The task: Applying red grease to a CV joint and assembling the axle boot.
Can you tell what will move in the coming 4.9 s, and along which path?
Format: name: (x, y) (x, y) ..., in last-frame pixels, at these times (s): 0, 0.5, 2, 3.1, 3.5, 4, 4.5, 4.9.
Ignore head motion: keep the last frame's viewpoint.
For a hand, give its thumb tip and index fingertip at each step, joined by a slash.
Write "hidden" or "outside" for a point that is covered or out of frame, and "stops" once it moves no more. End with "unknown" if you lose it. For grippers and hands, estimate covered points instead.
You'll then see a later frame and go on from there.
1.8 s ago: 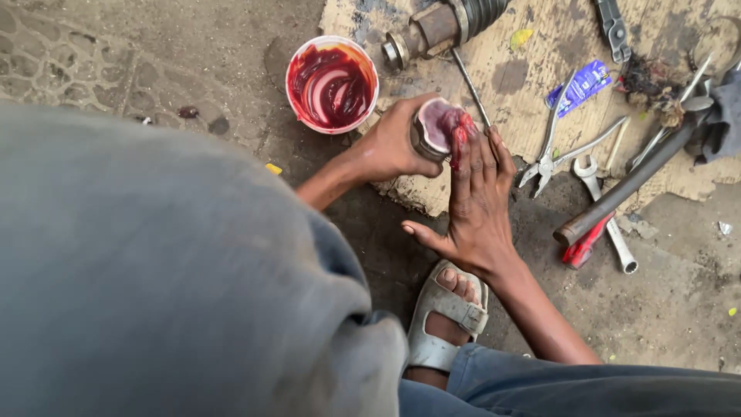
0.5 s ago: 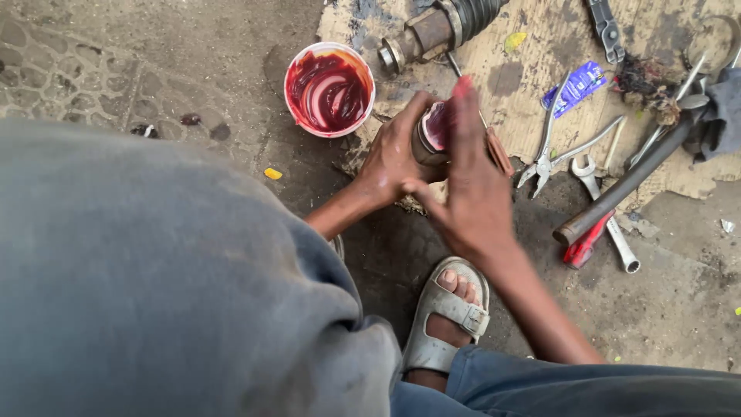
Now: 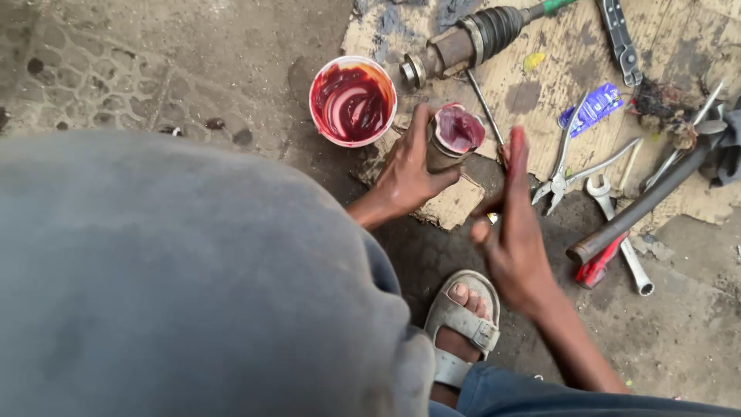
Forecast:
grease-filled metal CV joint: (454, 137) (474, 151) (463, 140) (465, 151) (451, 149) (436, 145) (453, 153) (452, 157)
left hand: (464, 170)/(433, 103) (478, 172)/(462, 115) (471, 171)/(452, 122) (476, 180)/(444, 131) (473, 177)/(435, 122) (457, 181)/(449, 136) (454, 195)/(447, 123) (462, 195)/(443, 128)
right hand: (467, 232)/(526, 137) (424, 236)/(475, 135) (497, 182)/(513, 92) (435, 221)/(479, 124) (433, 179)/(489, 95) (444, 268)/(470, 177) (491, 191)/(461, 126) (485, 217)/(449, 148)

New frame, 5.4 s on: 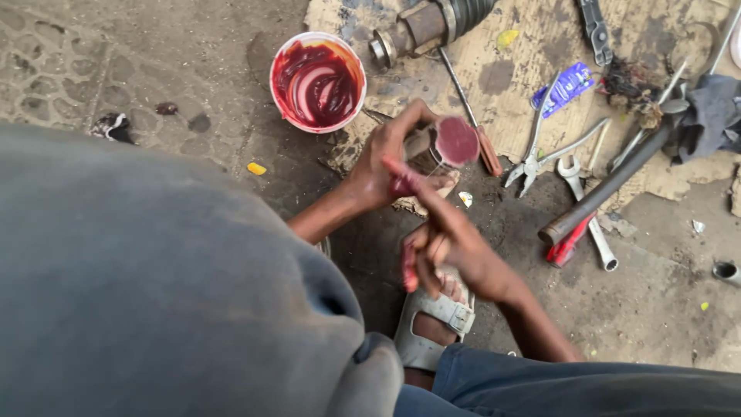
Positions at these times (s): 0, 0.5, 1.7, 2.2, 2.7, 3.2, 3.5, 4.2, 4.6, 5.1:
grease-filled metal CV joint: (447, 145) (427, 151) (430, 150) (433, 133) (424, 161) (433, 154) (441, 159) (440, 144) (441, 150) (448, 157)
left hand: (452, 182)/(439, 143) (442, 182)/(428, 116) (443, 186)/(427, 126) (446, 174)/(438, 109) (422, 201)/(445, 141) (447, 190)/(438, 139) (458, 186)/(439, 135) (455, 176)/(433, 124) (453, 185)/(435, 126) (455, 189)/(435, 126)
right hand: (447, 234)/(415, 168) (400, 212)/(461, 109) (463, 207)/(451, 114) (414, 255)/(394, 159) (401, 222)/(435, 128) (496, 208)/(498, 123) (465, 216)/(463, 129) (419, 258)/(450, 163) (492, 193)/(463, 114) (493, 209)/(481, 113)

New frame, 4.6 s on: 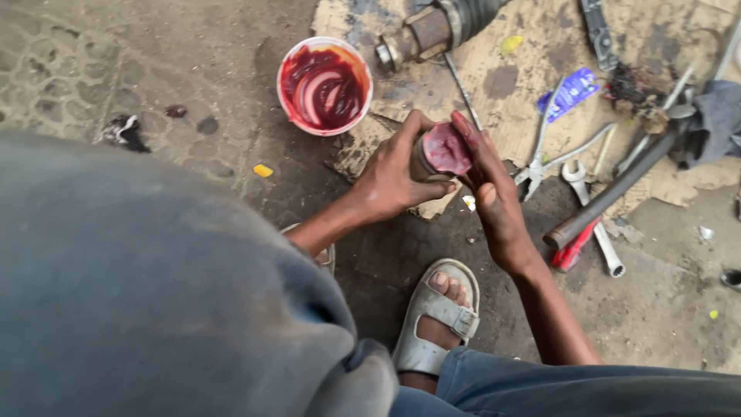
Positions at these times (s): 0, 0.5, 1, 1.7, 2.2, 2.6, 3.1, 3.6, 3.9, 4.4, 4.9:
grease-filled metal CV joint: (441, 154) (448, 161) (454, 160) (451, 166) (449, 157) (444, 161) (448, 164) (445, 160) (431, 146) (422, 141) (410, 144)
left hand: (454, 188)/(435, 130) (456, 192)/(435, 130) (451, 199)/(446, 120) (462, 193)/(447, 137) (456, 194)/(443, 125) (454, 214)/(440, 134) (470, 207)/(435, 140) (461, 193)/(428, 136) (446, 197)/(422, 123) (434, 193)/(413, 129) (422, 195)/(405, 117)
right hand: (492, 193)/(463, 118) (494, 208)/(481, 116) (450, 256)/(500, 175) (464, 245)/(442, 171) (443, 217)/(490, 120) (444, 260)/(484, 172) (473, 233)/(462, 150) (445, 197)/(480, 96) (411, 234)/(460, 144) (542, 190)/(456, 96) (450, 234)/(463, 146)

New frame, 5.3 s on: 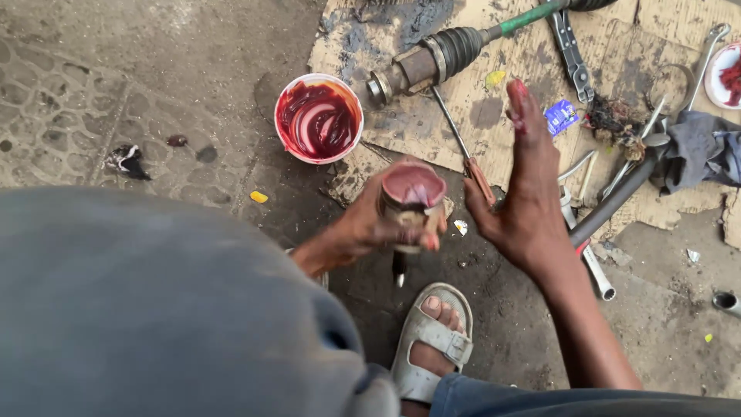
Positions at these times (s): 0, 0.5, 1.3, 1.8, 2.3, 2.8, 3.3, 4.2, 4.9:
grease-filled metal CV joint: (411, 205) (419, 225) (410, 235) (405, 233) (381, 242) (383, 233) (379, 228) (411, 226) (410, 213)
left hand: (428, 247)/(441, 187) (432, 262)/(448, 140) (402, 271)/(447, 160) (374, 267)/(441, 149) (337, 258)/(435, 142) (342, 248)/(433, 149) (345, 251)/(419, 156) (427, 282)/(406, 115) (434, 255)/(392, 107)
right hand: (462, 169)/(518, 94) (477, 219)/(447, 146) (658, 214)/(493, 121) (650, 333)/(573, 121) (387, 375)/(351, 218) (612, 321)/(554, 127) (624, 232)/(449, 152) (433, 336)/(438, 191) (494, 294)/(489, 202)

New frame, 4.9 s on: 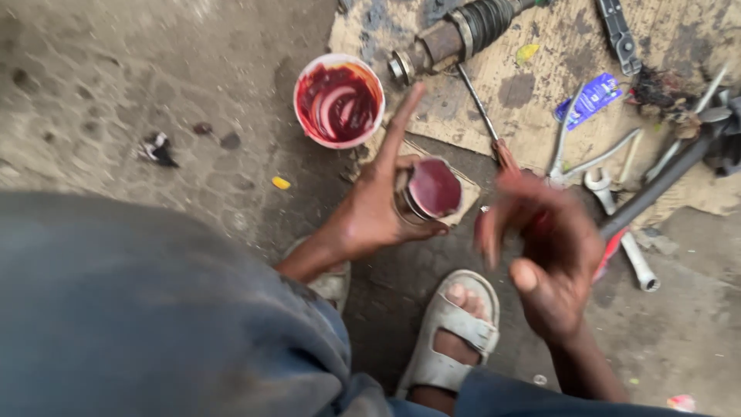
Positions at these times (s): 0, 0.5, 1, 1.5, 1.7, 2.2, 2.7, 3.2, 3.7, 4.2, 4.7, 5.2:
grease-filled metal CV joint: (428, 193) (411, 170) (407, 161) (414, 171) (399, 167) (418, 166) (415, 192) (402, 207) (420, 201) (405, 185) (416, 179) (423, 191)
left hand: (453, 236)/(408, 85) (454, 202)/(382, 77) (445, 179)/(368, 70) (441, 202)/(388, 80) (433, 209)/(392, 75) (447, 206)/(390, 69) (432, 250)/(410, 90) (397, 271)/(431, 96) (427, 266)/(411, 83) (432, 250)/(394, 62) (447, 192)/(385, 63) (448, 192)/(405, 73)
right hand: (517, 270)/(511, 179) (380, 252)/(445, 146) (464, 234)/(447, 134) (464, 238)/(454, 116) (428, 278)/(432, 149) (480, 276)/(419, 155) (525, 274)/(488, 115) (487, 292)/(448, 186) (555, 285)/(442, 176) (437, 313)/(454, 161) (520, 283)/(459, 155) (493, 288)/(456, 155)

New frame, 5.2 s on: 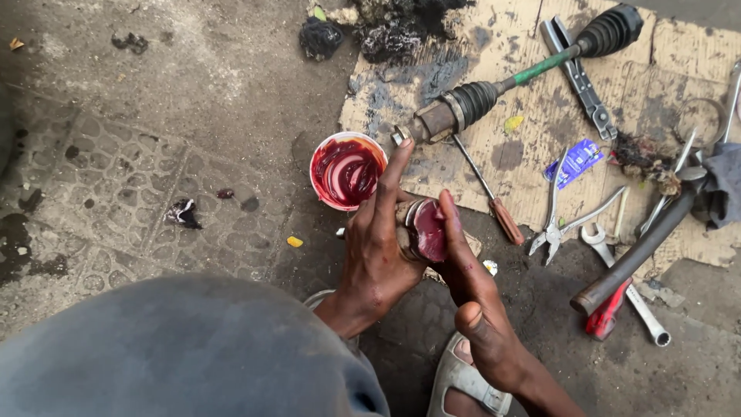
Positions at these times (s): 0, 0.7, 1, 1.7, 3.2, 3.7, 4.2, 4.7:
grease-filled metal CV joint: (421, 231) (424, 227) (404, 219) (432, 232) (413, 244) (410, 262) (412, 252) (392, 246)
left hand: (444, 232)/(402, 137) (453, 265)/(395, 130) (437, 256)/(382, 136) (444, 253)/(408, 135) (426, 298)/(401, 145) (417, 316)/(426, 160) (423, 302)/(418, 159) (394, 265)/(420, 184)
right hand: (481, 308)/(449, 200) (426, 306)/(441, 177) (443, 343)/(447, 227) (542, 319)/(461, 237) (544, 348)/(440, 238) (457, 342)/(424, 208) (442, 285)/(491, 194) (459, 239)/(418, 177)

